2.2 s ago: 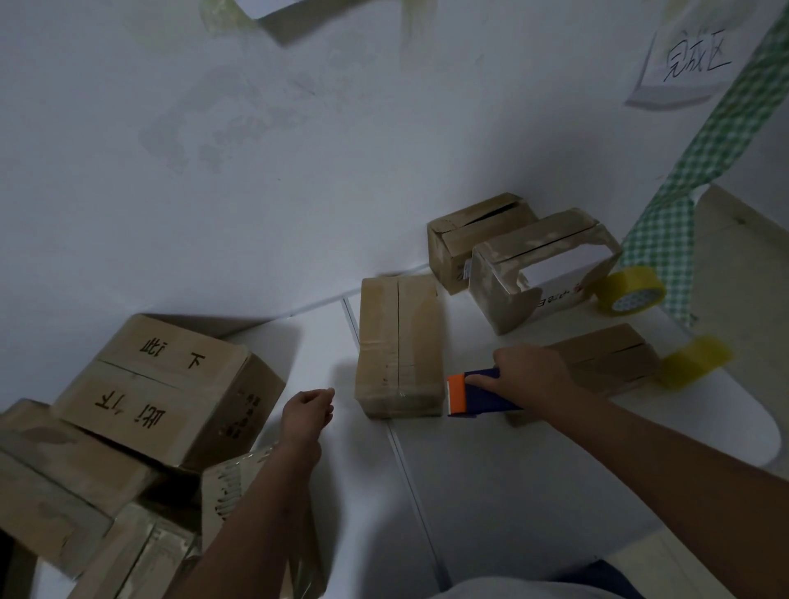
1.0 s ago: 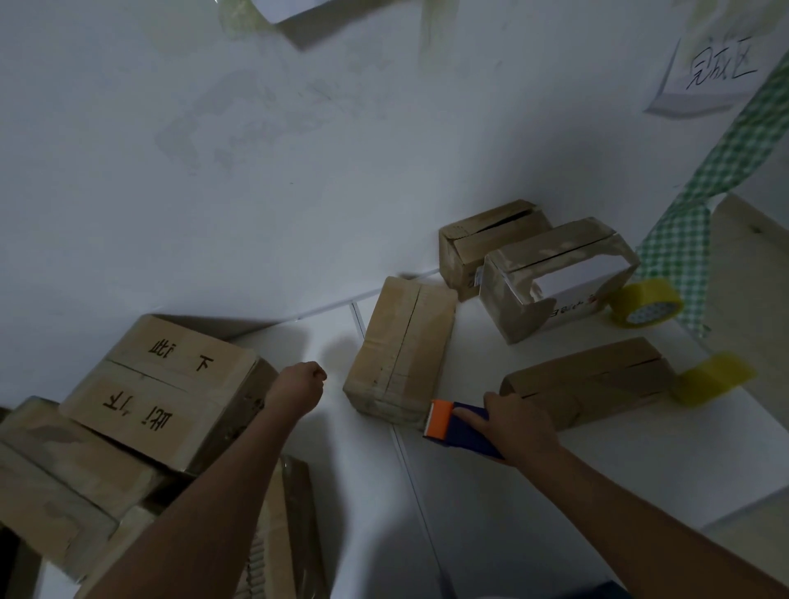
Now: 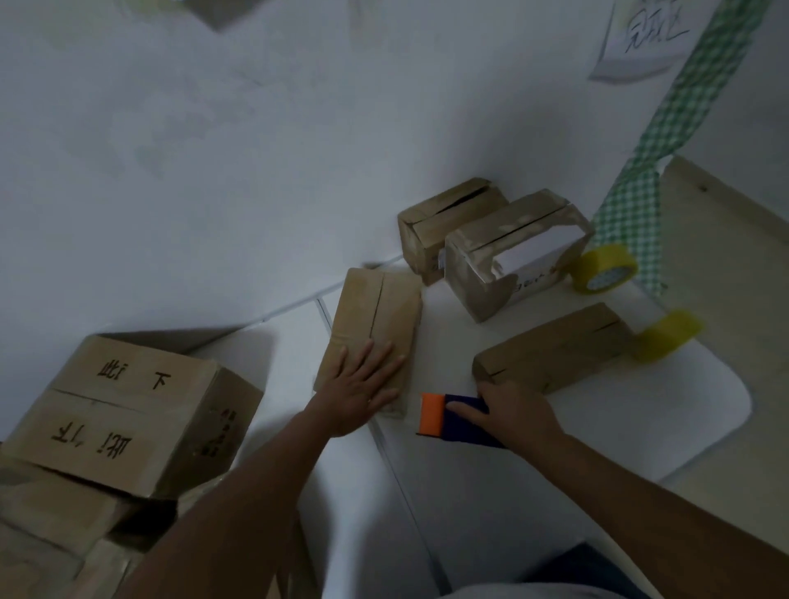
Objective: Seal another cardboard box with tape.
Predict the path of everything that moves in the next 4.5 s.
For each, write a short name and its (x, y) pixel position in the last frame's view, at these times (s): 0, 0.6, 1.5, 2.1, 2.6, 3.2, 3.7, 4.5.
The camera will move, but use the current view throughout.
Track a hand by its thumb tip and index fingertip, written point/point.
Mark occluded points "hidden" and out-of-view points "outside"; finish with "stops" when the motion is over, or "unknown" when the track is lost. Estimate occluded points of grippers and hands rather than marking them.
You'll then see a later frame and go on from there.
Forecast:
orange and blue tape dispenser: (461, 420) (481, 429) (493, 453) (491, 461) stops
wide brown cardboard box: (370, 340) (356, 361) (351, 367) (352, 365) (351, 366) (351, 364) (353, 360) (352, 354)
left hand: (391, 391)/(398, 354) (400, 407)/(397, 382) (399, 404)/(407, 401) (400, 404)/(408, 397) (384, 415)/(382, 377) (395, 425)/(382, 384) (400, 420)/(383, 378) (394, 422)/(383, 375)
right hand: (451, 402)/(490, 410) (465, 410)/(496, 420) (472, 459)/(495, 435) (420, 410)/(422, 408) (431, 408)/(426, 416) (425, 403)/(423, 411) (434, 392)/(423, 392) (402, 379)/(403, 362)

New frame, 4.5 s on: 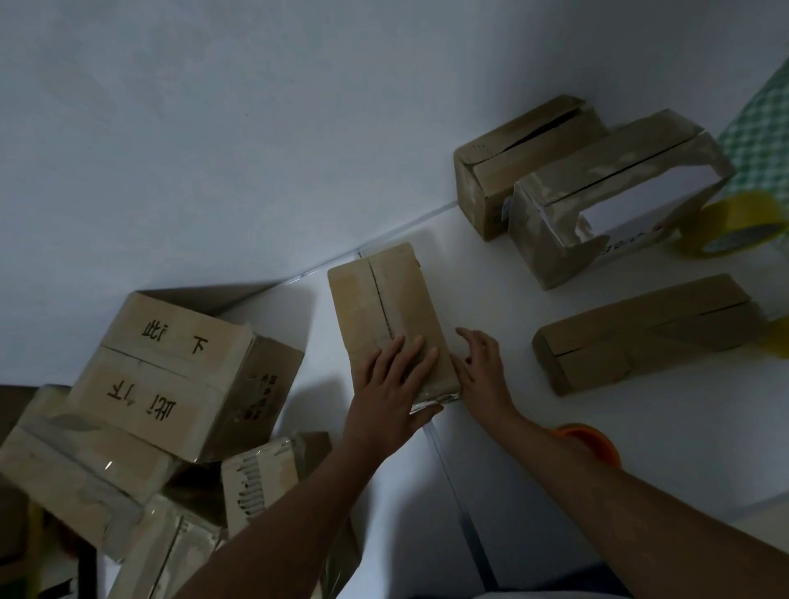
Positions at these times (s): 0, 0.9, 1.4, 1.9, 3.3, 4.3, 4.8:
wide brown cardboard box: (393, 327) (399, 329) (403, 329) (433, 316) stops
left hand: (440, 403)/(429, 350) (440, 417)/(433, 355) (446, 418)/(439, 353) (357, 355)/(358, 344) (384, 375)/(388, 375) (395, 375)/(401, 361) (404, 396)/(399, 370)
right hand: (450, 354)/(451, 333) (449, 412)/(459, 358) (472, 397)/(466, 338) (441, 376)/(431, 333) (408, 392)/(405, 342) (407, 389)/(409, 344) (413, 393)/(411, 345)

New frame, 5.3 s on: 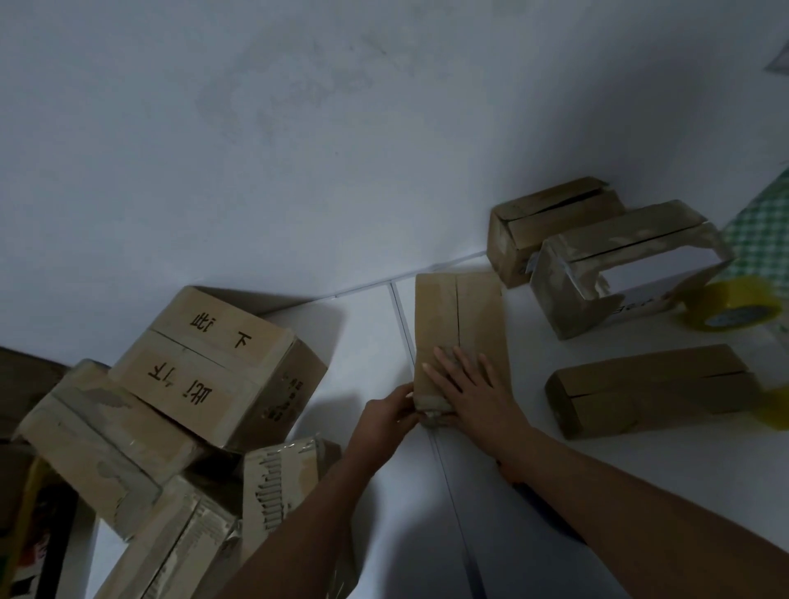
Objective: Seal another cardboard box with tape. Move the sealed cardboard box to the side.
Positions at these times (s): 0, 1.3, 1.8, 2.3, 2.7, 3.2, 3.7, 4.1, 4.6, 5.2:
orange and blue tape dispenser: (540, 501) (552, 490) (579, 474) (719, 407) (667, 414) (589, 444) (602, 451) (598, 441) (595, 443) (578, 444)
wide brown cardboard box: (461, 346) (371, 326) stops
long narrow brown cardboard box: (651, 390) (651, 390) (651, 390) (651, 394) (613, 420) (555, 459) stops
left hand: (420, 417)/(418, 384) (439, 399)/(450, 372) (461, 449)/(467, 423) (623, 425)/(597, 364) (560, 439)/(564, 381) (492, 399)/(497, 391) (532, 402)/(541, 412) (530, 412)/(537, 415) (455, 421)/(458, 422) (447, 428)/(450, 433)
right hand: (438, 425)/(432, 368) (537, 468)/(564, 478) (598, 484)/(594, 478) (750, 401)/(762, 438) (685, 391)/(690, 418) (598, 420)/(611, 449) (605, 424)/(622, 453) (598, 418)/(623, 441) (582, 425)/(619, 435) (556, 427)/(600, 434)

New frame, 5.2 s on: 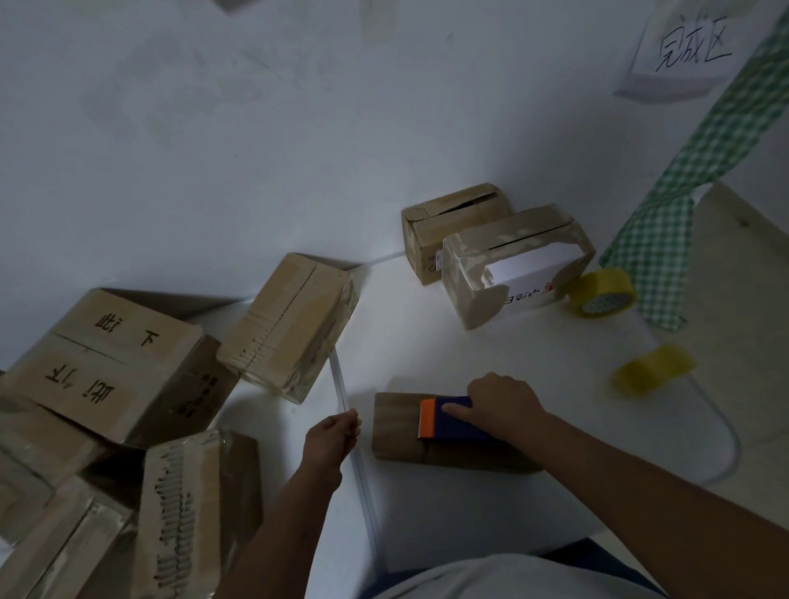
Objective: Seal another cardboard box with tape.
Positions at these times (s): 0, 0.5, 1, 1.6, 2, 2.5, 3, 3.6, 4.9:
orange and blue tape dispenser: (466, 419) (463, 418) (464, 419) (464, 419) (484, 420) (550, 441) (518, 447) (514, 448) (520, 459)
long narrow brown cardboard box: (454, 435) (454, 435) (454, 435) (453, 437) (456, 434) (453, 435) (421, 416) (413, 411) (393, 392)
left hand: (355, 414)/(358, 419) (367, 415)/(371, 417) (363, 415)/(368, 410) (419, 456)/(415, 387) (408, 451)/(415, 387) (427, 435)/(414, 382) (418, 393)/(402, 351) (422, 447)/(428, 385) (437, 410)/(424, 375)
right hand: (442, 403)/(481, 407) (442, 402)/(480, 405) (441, 403)/(478, 406) (441, 404)/(481, 411) (462, 405)/(500, 404) (529, 420)/(575, 430) (500, 424)/(542, 444) (501, 429)/(539, 450) (508, 441)/(542, 467)

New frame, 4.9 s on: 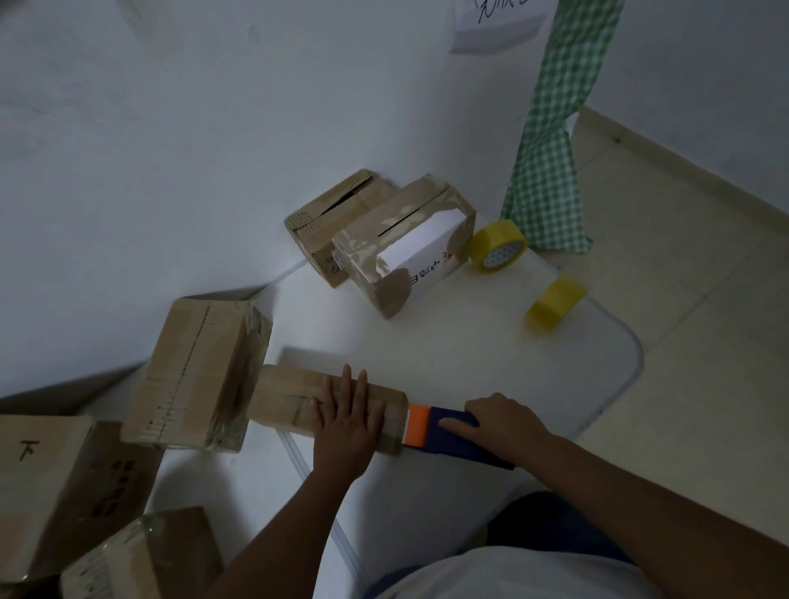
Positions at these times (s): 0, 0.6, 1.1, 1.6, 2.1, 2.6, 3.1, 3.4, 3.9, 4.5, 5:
orange and blue tape dispenser: (455, 433) (477, 444) (490, 436) (468, 378) (469, 383) (469, 383) (465, 376) (450, 384) (435, 414) (429, 422) (446, 416)
long narrow brown cardboard box: (328, 408) (329, 408) (326, 408) (335, 395) (331, 396) (339, 392) (355, 380) (354, 374) (349, 368) stops
left hand: (374, 411)/(354, 379) (409, 412)/(386, 376) (403, 416)/(385, 383) (389, 456)/(372, 400) (384, 463)/(371, 410) (373, 464)/(374, 412) (364, 453)/(380, 413) (359, 445)/(376, 404) (364, 392)/(385, 402) (374, 410)/(384, 411) (317, 435)/(325, 436)
right hand: (440, 421)/(477, 433) (458, 430)/(494, 439) (468, 402)/(494, 408) (466, 388)/(478, 379) (386, 460)/(382, 468) (426, 407)/(420, 416) (456, 392)/(473, 388) (461, 382)/(466, 380) (443, 386)/(456, 406) (408, 401)/(446, 409) (424, 402)/(461, 393)

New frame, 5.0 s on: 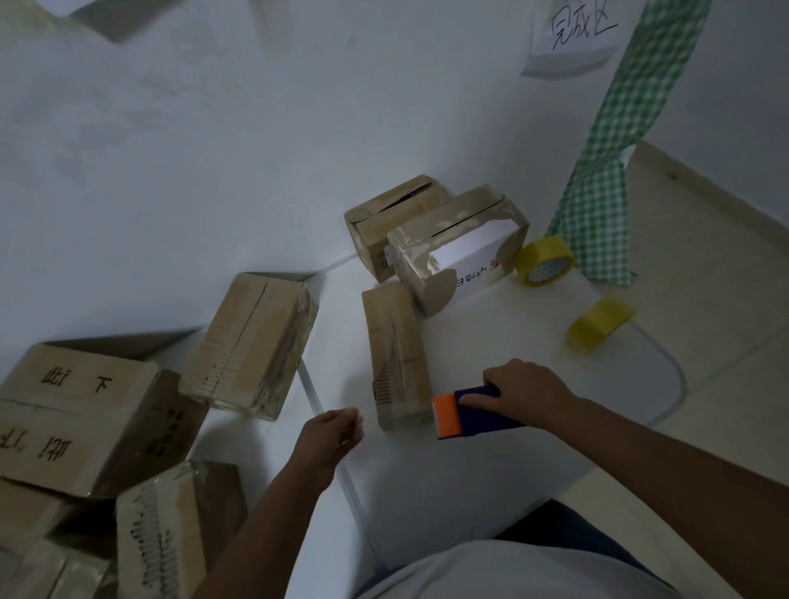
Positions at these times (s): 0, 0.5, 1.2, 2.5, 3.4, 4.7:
orange and blue tape dispenser: (481, 413) (480, 401) (451, 422) (453, 424) (481, 426) (482, 360)
long narrow brown cardboard box: (397, 356) (397, 356) (383, 357) (382, 354) (385, 351) (369, 357)
left hand: (354, 413)/(360, 416) (365, 417)/(368, 418) (364, 412)/(344, 413) (395, 404)/(399, 374) (396, 405)/(400, 370) (411, 409)/(411, 408)
right hand: (461, 395)/(497, 393) (456, 386)/(496, 382) (426, 406)/(465, 410) (431, 410)/(466, 408) (464, 409)/(501, 410) (484, 371)/(493, 366)

